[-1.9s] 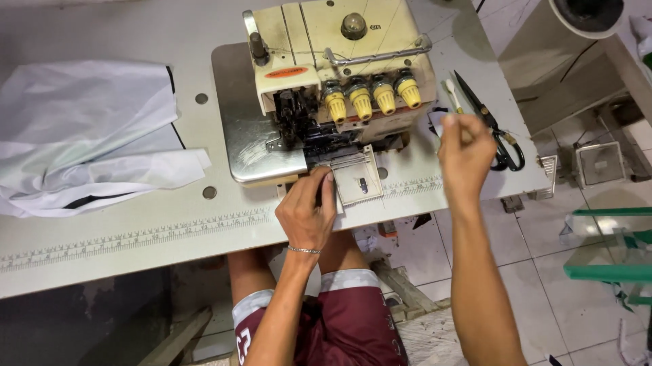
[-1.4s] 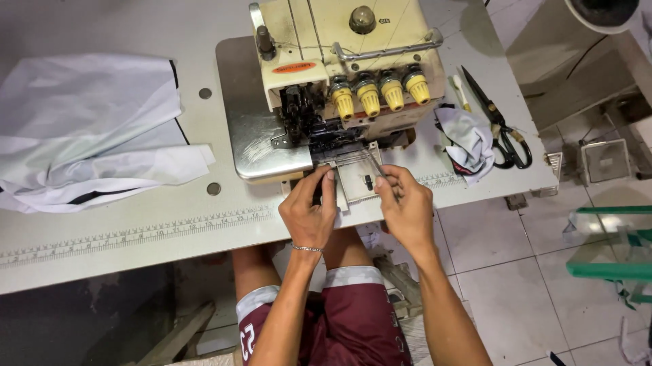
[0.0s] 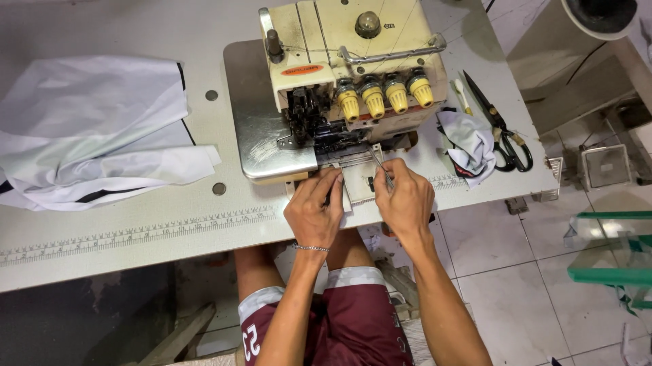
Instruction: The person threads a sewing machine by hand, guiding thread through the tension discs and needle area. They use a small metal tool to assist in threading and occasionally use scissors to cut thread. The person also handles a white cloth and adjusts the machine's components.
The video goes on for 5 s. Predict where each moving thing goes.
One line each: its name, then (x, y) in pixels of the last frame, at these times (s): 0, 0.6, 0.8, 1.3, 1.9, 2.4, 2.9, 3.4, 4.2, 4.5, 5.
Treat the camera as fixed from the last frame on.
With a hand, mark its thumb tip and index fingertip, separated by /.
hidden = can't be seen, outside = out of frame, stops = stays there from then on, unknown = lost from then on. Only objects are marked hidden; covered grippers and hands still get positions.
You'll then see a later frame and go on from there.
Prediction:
curved metal tweezers: (381, 163) (506, 112) (459, 84) hidden hidden hidden (472, 58) (364, 200) (394, 179) (368, 163) (362, 158)
left hand: (339, 176)/(340, 172) (330, 188)/(338, 187) (337, 187)/(341, 188) (336, 186)/(342, 186) (338, 186)/(340, 186) (341, 185)/(343, 185) (329, 188)/(330, 183) (329, 191)/(335, 187) (285, 197)/(310, 188) (289, 197)/(298, 201) (297, 197)/(302, 201)
right hand: (383, 171)/(384, 171) (483, 121)/(485, 118) (456, 75)/(446, 79) (447, 64)/(433, 71) (449, 63)/(444, 74) (441, 64)/(445, 77) (488, 62)/(472, 69) (380, 207)/(380, 196) (404, 180)/(397, 180) (385, 163)/(378, 166) (383, 164)/(373, 170)

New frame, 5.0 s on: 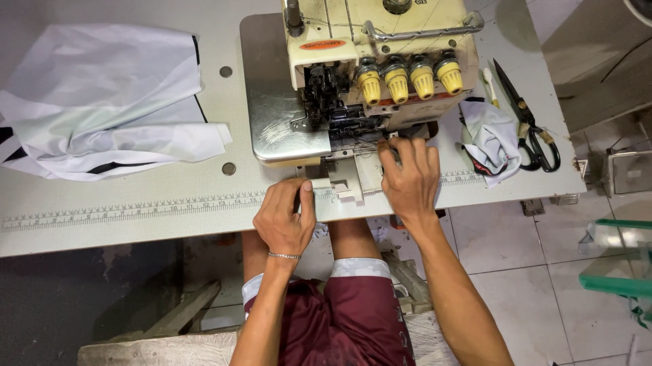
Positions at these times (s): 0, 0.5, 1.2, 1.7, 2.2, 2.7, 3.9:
right hand: (397, 153)/(386, 159) (398, 151)/(387, 158) (394, 150)/(385, 157) (394, 150)/(385, 156) (393, 149)/(383, 154) (389, 147)/(382, 149) (378, 148)/(373, 145)

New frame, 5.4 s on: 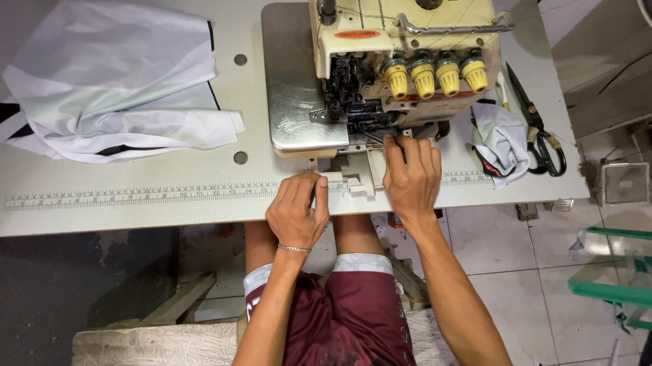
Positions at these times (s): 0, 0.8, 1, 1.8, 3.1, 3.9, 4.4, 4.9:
curved metal tweezers: (379, 139) (379, 141) (375, 139) (377, 149) (369, 149) stops
right hand: (392, 145)/(386, 140) (390, 146)/(385, 141) (388, 143)/(381, 140) (390, 154)/(381, 154) (375, 162)/(373, 158) stops

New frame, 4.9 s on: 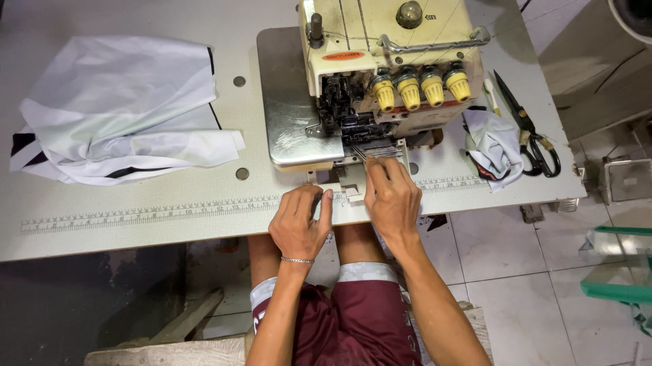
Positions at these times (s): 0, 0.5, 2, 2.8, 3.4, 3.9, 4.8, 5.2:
curved metal tweezers: (362, 155) (363, 183) (437, 156) (379, 190) (375, 182) (372, 183) (362, 155) (361, 155)
left hand: (329, 191)/(323, 193) (344, 184)/(343, 169) (357, 170)/(359, 166) (347, 167)/(353, 169) (348, 166)/(359, 169) (341, 164)/(357, 167) (321, 180)/(322, 177) (324, 178)/(323, 177)
right hand: (371, 168)/(367, 167) (371, 191)/(369, 191) (442, 162)/(443, 159) (386, 198)/(390, 190) (390, 190)/(388, 185) (389, 188)/(386, 187) (369, 167)/(367, 169) (369, 167)/(367, 167)

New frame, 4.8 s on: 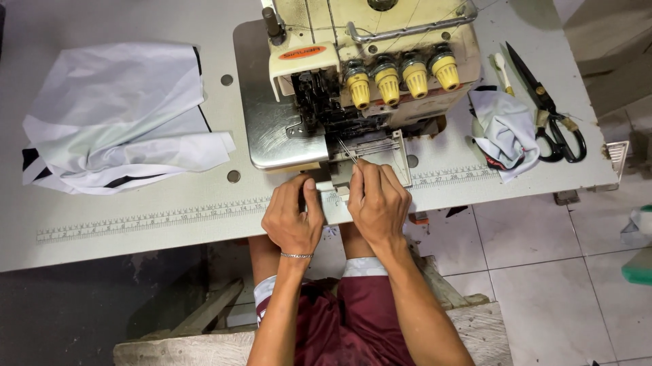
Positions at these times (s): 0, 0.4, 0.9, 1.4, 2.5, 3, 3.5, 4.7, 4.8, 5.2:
curved metal tweezers: (349, 153) (348, 153) (349, 153) (348, 153) (344, 147) (348, 150) (350, 195) (477, 23) (470, 31) (474, 14)
left hand: (308, 180)/(310, 177) (310, 179)/(311, 177) (311, 179)/(311, 177) (310, 180)/(311, 178) (314, 185)/(313, 178) (313, 184)/(313, 179) (331, 170)/(317, 154) (338, 158)/(338, 157) (337, 163)/(340, 158) (330, 152)/(329, 147)
right hand: (358, 165)/(357, 166) (358, 164)/(357, 165) (358, 165)/(357, 166) (357, 163)/(357, 165) (346, 156)/(351, 155) (358, 167)/(358, 166) (358, 210)/(358, 210) (474, 33)/(458, 41) (472, 38)/(462, 38) (477, 16)/(461, 48)

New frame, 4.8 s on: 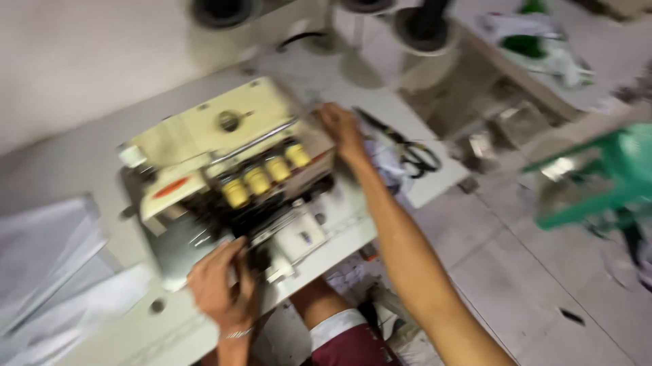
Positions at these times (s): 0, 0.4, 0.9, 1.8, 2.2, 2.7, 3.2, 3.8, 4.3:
curved metal tweezers: (317, 106) (308, 98) (311, 99) (306, 96) (322, 134) (347, 189) (236, 221) (251, 219) (258, 238)
left hand: (240, 249)/(242, 244) (234, 241)/(230, 237) (234, 247)/(236, 248) (229, 250)/(232, 247) (231, 252)/(233, 249) (231, 252)/(233, 252) stops
right hand: (320, 110)/(314, 112) (309, 100)/(312, 121) (316, 106)/(319, 119) (310, 104)/(323, 124) (304, 104)/(327, 116) (348, 207)/(348, 195) (244, 231)/(246, 218) (271, 225)/(266, 224) (265, 248)/(265, 237)

